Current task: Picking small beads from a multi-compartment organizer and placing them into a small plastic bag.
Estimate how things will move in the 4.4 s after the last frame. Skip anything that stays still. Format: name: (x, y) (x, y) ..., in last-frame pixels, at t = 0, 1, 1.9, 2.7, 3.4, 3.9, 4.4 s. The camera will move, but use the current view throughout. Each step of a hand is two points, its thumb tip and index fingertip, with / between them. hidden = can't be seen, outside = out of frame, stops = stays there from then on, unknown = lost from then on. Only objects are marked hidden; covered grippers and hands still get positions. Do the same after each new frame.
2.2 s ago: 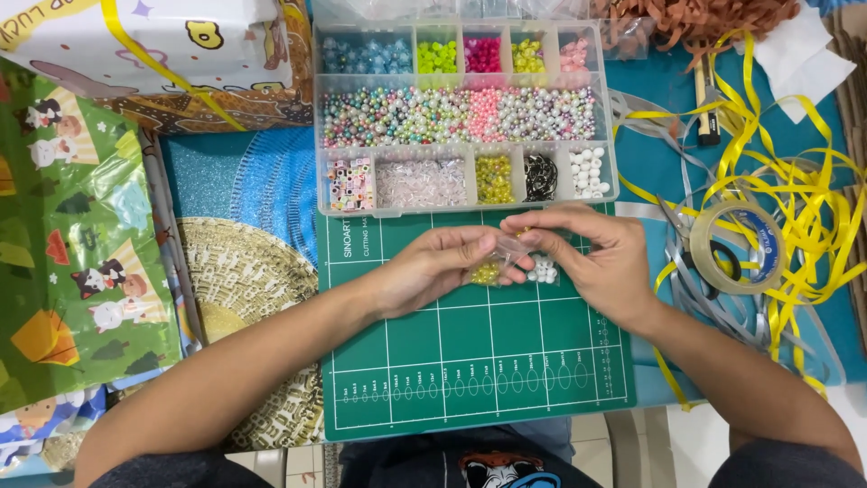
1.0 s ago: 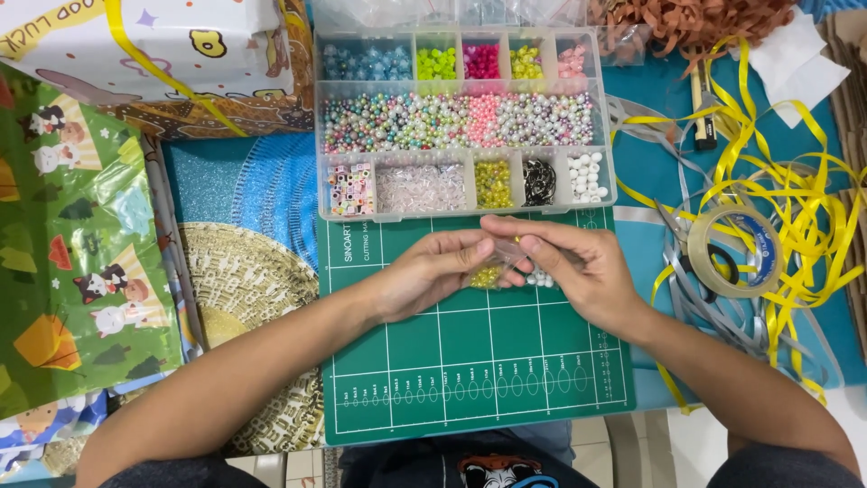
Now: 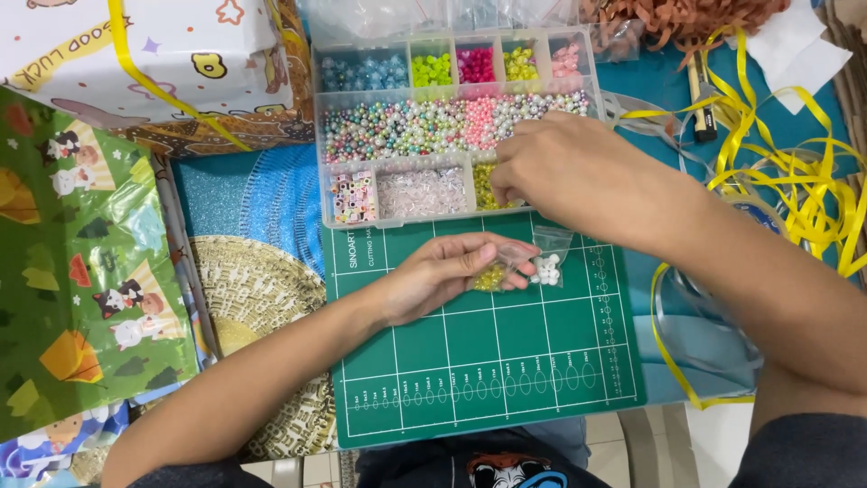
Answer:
right hand: (522, 201)/(507, 192) (491, 209)/(509, 198) (510, 218)/(505, 206) (503, 177)/(498, 175) (529, 238)/(520, 234) (531, 236)/(519, 228) (527, 241)/(515, 235)

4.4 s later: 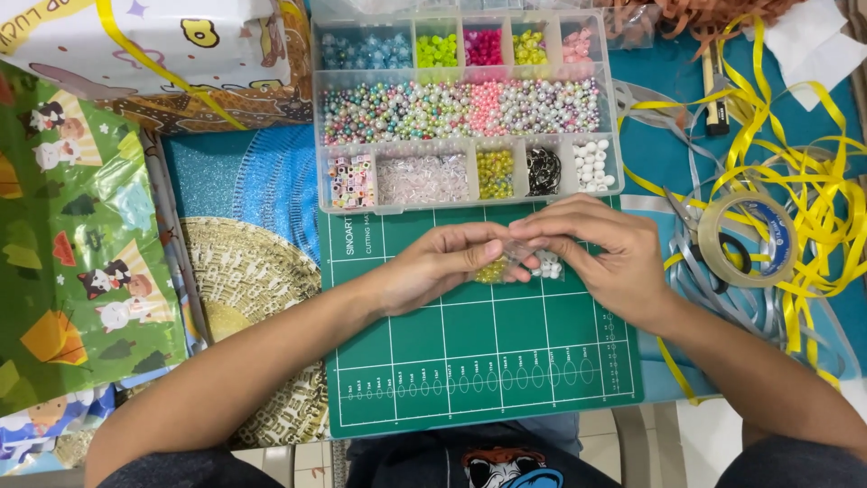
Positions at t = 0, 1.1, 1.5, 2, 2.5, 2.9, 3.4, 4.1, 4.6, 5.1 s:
small clear plastic bag of yellow beads: (499, 264) (498, 263) (498, 264) (498, 265) (499, 261) (499, 262) (499, 262) (518, 356) (518, 350) (505, 257)
left hand: (501, 244)/(534, 243) (501, 243)/(535, 245) (501, 243)/(534, 246) (501, 243)/(535, 244) (502, 242)/(537, 244) (497, 251)/(535, 244) (496, 249)/(537, 238) (525, 342)/(568, 345) (528, 337)/(563, 341) (499, 233)/(538, 231)
right hand: (529, 234)/(518, 227) (535, 230)/(518, 226) (534, 232)/(514, 227) (531, 237)/(530, 185) (535, 230)/(530, 172) (530, 241)/(523, 177) (529, 243)/(514, 181) (395, 281)/(385, 280) (361, 287)/(367, 290) (539, 207)/(545, 192)

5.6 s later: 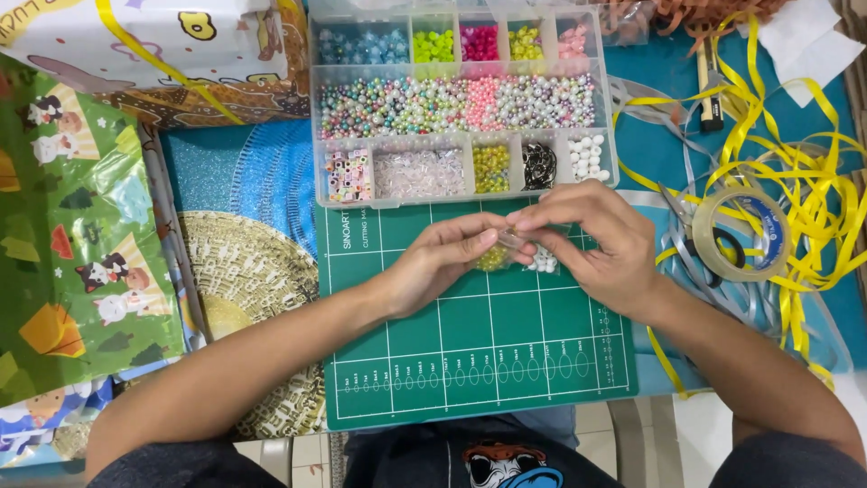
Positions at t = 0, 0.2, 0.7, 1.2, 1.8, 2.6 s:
right hand: (527, 228)/(523, 219) (526, 232)/(522, 223) (512, 162)/(505, 149) (502, 141)/(502, 150) (480, 180)/(490, 163) (532, 197)/(528, 191)

